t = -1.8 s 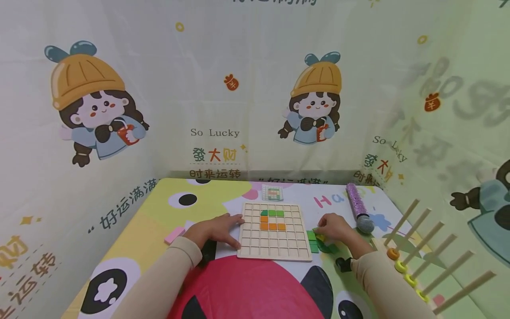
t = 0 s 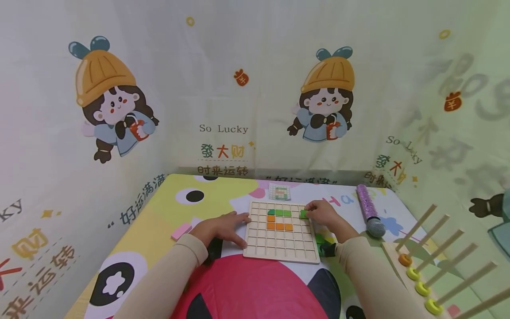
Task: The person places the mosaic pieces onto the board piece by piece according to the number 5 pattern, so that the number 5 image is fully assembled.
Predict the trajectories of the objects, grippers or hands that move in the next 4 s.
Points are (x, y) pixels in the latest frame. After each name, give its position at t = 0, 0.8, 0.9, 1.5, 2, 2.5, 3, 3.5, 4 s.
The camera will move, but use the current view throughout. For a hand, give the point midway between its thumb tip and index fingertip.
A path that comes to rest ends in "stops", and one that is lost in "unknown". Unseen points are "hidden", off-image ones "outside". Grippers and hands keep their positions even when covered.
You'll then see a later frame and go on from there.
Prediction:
yellow rounded tile: (329, 239) (329, 239) (329, 239) (329, 239) (329, 239) (329, 239) (330, 240) (331, 240) (322, 231)
right hand: (306, 215) (298, 212) (298, 213) (302, 214) (316, 228) (331, 242) (332, 244) (333, 244) (323, 235)

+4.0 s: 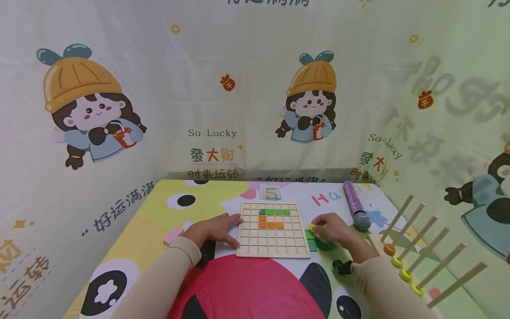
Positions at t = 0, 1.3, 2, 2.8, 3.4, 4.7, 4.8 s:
yellow rounded tile: (312, 227) (286, 225) stops
green square tile: (309, 235) (309, 235) (309, 235) (309, 235) (310, 233) (290, 229) (289, 231)
right hand: (313, 231) (288, 225) (289, 225) (313, 235) (309, 235) (292, 231) (290, 231)

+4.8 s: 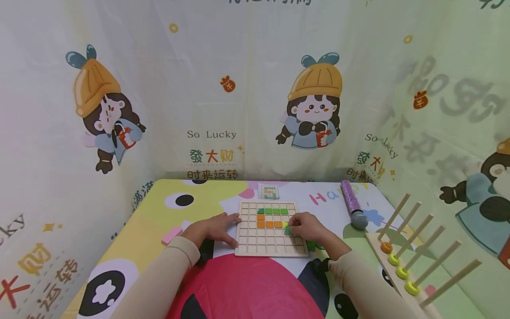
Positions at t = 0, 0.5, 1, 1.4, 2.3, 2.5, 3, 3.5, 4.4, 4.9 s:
green square tile: hidden hidden hidden hidden (309, 239) (309, 239) (305, 235) (289, 237) stops
right hand: (290, 231) (288, 232) (288, 232) (299, 229) (310, 243) (310, 242) (307, 238) (291, 239) stops

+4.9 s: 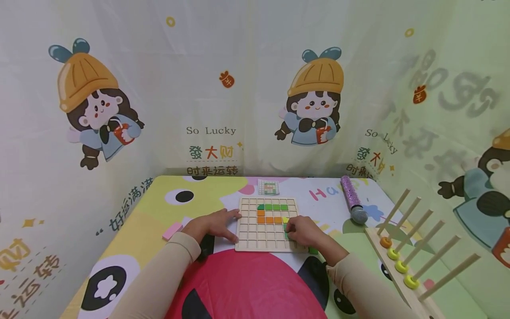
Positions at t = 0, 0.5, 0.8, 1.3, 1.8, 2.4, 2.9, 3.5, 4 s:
dark green rounded tile: hidden hidden hidden (315, 235) (312, 235) (303, 233) (291, 241) stops
right hand: (288, 237) (303, 230) (314, 233) (319, 242) (317, 239) (305, 236) (292, 244) (288, 246) (302, 233)

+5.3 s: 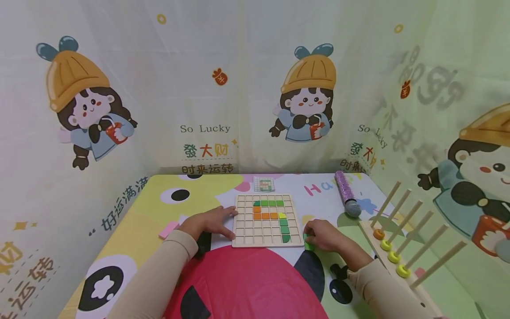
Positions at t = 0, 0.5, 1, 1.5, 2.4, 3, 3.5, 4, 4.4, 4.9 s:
green square tile: (307, 237) (305, 232) (279, 236) stops
green square tile: hidden hidden (325, 234) (325, 234) (325, 234) (325, 233) (325, 233) (326, 233) (316, 226) (291, 233)
right hand: (307, 241) (307, 233) (281, 238) (276, 240) (277, 241) (315, 231) (326, 238) (328, 238) (317, 229) (291, 236)

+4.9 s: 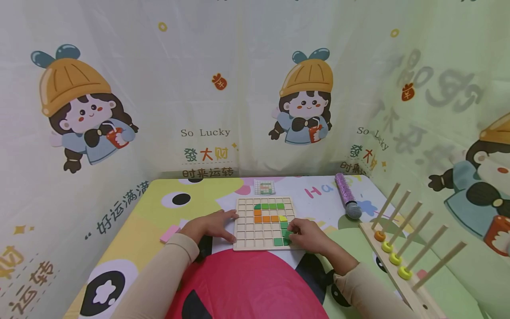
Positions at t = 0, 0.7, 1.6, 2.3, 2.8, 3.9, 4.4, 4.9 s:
green square tile: (290, 235) (270, 241) stops
dark green rounded tile: (319, 239) (319, 239) (319, 239) (319, 239) (317, 238) (310, 236) (286, 234) (264, 237)
right hand: (290, 238) (270, 243) (268, 240) (308, 232) (318, 242) (311, 241) (287, 242) (265, 241)

